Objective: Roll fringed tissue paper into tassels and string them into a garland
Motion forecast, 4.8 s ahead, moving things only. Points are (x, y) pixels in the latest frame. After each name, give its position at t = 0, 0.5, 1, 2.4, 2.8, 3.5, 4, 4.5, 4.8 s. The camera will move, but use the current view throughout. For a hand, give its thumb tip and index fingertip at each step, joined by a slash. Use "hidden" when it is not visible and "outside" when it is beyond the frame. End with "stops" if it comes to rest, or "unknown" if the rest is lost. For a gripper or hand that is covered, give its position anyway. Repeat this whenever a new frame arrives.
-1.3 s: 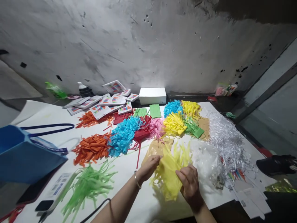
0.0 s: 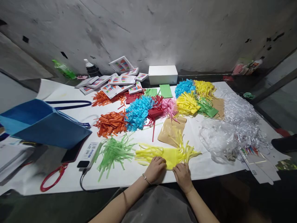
yellow fringed tissue sheet: (169, 156) (168, 156) (168, 156) (168, 163) stops
left hand: (166, 169)/(168, 168) (165, 169)/(167, 168) (165, 167)/(168, 164) (167, 159)/(169, 159) (164, 155)/(163, 157) (166, 156)/(167, 155) (165, 160)/(167, 160) (165, 155)/(165, 156) (167, 157)/(167, 158)
right hand: (173, 169)/(173, 170) (172, 169)/(172, 169) (172, 164)/(169, 165) (171, 159)/(169, 157) (173, 154)/(173, 155) (170, 157)/(170, 157) (176, 159)/(174, 159) (171, 158)/(171, 160) (168, 158)/(168, 158)

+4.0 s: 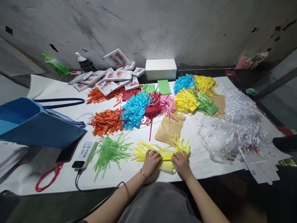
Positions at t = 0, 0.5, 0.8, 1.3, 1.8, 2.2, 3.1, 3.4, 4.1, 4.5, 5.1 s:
yellow fringed tissue sheet: (166, 155) (165, 156) (164, 153) (167, 156) (166, 153) (168, 154) (168, 156) (162, 149) (193, 161) (203, 159) (207, 167)
yellow fringed tissue sheet: (167, 164) (165, 163) (165, 163) (167, 163) (166, 162) (172, 157) (177, 122) (181, 121) (142, 124) stops
left hand: (162, 160)/(164, 160) (161, 155)/(162, 156) (164, 157)/(164, 158) (162, 156)/(162, 157) (165, 156)/(164, 159) (166, 161)/(168, 160) (169, 169)/(172, 167) (157, 156)/(158, 158) (218, 156)/(209, 158) (226, 149)/(220, 152) (212, 135)/(213, 137)
right hand: (173, 159)/(171, 159) (168, 158)/(168, 160) (165, 158)/(165, 158) (173, 157)/(172, 158) (169, 159)/(168, 158) (182, 149)/(180, 150) (195, 116)/(193, 117) (206, 130)/(204, 130) (218, 158)/(214, 156) (223, 152)/(219, 148) (231, 156)/(227, 162)

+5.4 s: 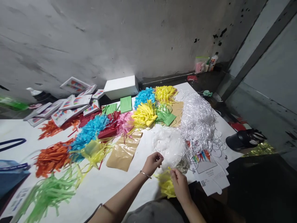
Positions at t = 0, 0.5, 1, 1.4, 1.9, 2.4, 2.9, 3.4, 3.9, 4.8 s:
yellow fringed tissue sheet: (167, 182) (143, 180) (116, 196) (106, 211) (106, 211) (70, 192) (63, 189) stops
yellow fringed tissue sheet: (95, 152) (95, 152) (95, 152) (95, 152) (95, 152) (95, 152) (87, 160) (103, 176) (124, 182) (115, 188)
thin twist tie: (162, 165) (124, 180) (67, 221) outside outside hidden hidden hidden hidden hidden
left hand: (163, 158)/(162, 159) (116, 184)/(120, 185) (60, 219)/(69, 221) outside outside (6, 203)/(13, 196) (62, 177)/(62, 168) (79, 200)/(81, 199) (113, 207)/(116, 188) (104, 203)/(111, 196)
right hand: (172, 171)/(170, 175) (121, 188)/(120, 193) outside outside outside (88, 173)/(89, 170) (83, 156)/(82, 157) (100, 184)/(94, 183) (121, 199)/(117, 191) (127, 200)/(125, 190)

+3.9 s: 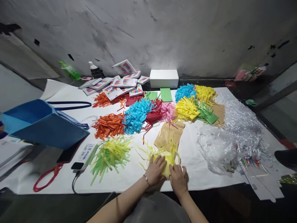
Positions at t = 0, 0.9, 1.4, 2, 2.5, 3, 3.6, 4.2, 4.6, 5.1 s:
yellow fringed tissue sheet: (167, 161) (161, 163) (162, 165) (163, 162) (167, 166) (165, 163) (166, 165) (164, 163) (165, 162) (162, 164)
left hand: (167, 177)/(168, 162) (161, 171)/(166, 168) (162, 176)/(168, 171) (166, 180)/(171, 171) (163, 178)/(169, 171) unknown
right hand: (172, 173)/(168, 165) (184, 174)/(181, 165) (182, 157)/(184, 147) (158, 174)/(162, 162) (191, 168)/(193, 162) (157, 174)/(159, 159) (172, 173)/(169, 168) (169, 161)/(169, 165) (170, 160)/(169, 157) (165, 168)/(163, 166)

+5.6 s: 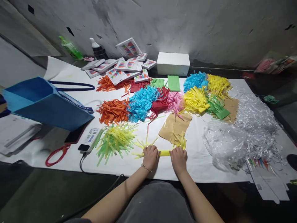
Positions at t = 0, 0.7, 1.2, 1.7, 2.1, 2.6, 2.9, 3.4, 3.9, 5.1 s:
yellow fringed tissue sheet: (165, 153) (164, 154) (166, 157) (164, 156) (165, 156) (166, 156) (165, 155) (174, 160) (218, 166) (237, 172)
left hand: (160, 151)/(159, 153) (163, 155)/(164, 156) (161, 155)/(161, 157) (163, 156)/(163, 158) (162, 156)/(162, 157) (163, 157)/(165, 158) (164, 154)/(165, 157) (175, 156)/(172, 159) (216, 155)/(212, 158) (225, 146)/(220, 144)
right hand: (171, 151)/(172, 154) (166, 155)/(166, 153) (172, 157)/(171, 157) (166, 158)/(165, 157) (169, 157)/(168, 157) (170, 158)/(167, 156) (167, 157)/(165, 156) (176, 156)/(172, 155) (216, 159)/(210, 160) (231, 160)/(227, 164)

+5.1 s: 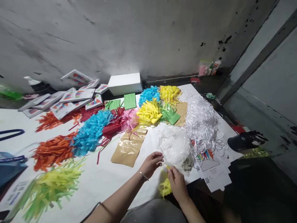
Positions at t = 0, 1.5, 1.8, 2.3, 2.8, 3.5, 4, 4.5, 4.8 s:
yellow fringed tissue sheet: (166, 185) (102, 218) (103, 216) (102, 213) (102, 212) (102, 210) (57, 167) stops
thin twist tie: (163, 164) (75, 213) (79, 207) (85, 198) (82, 201) (84, 195) hidden hidden hidden
left hand: (163, 158)/(162, 155) (71, 210)/(78, 207) (74, 210)/(80, 206) (76, 208)/(81, 205) (75, 205)/(81, 203) (74, 202)/(81, 203) (73, 162)/(75, 157) (132, 125)/(130, 122) (132, 126)/(133, 127)
right hand: (169, 170)/(167, 176) (76, 215)/(76, 222) (78, 213)/(78, 222) (79, 212)/(78, 218) (80, 209)/(80, 214) (80, 206)/(80, 210) (119, 187)/(120, 184) (184, 165)/(186, 162) (185, 162)/(183, 162)

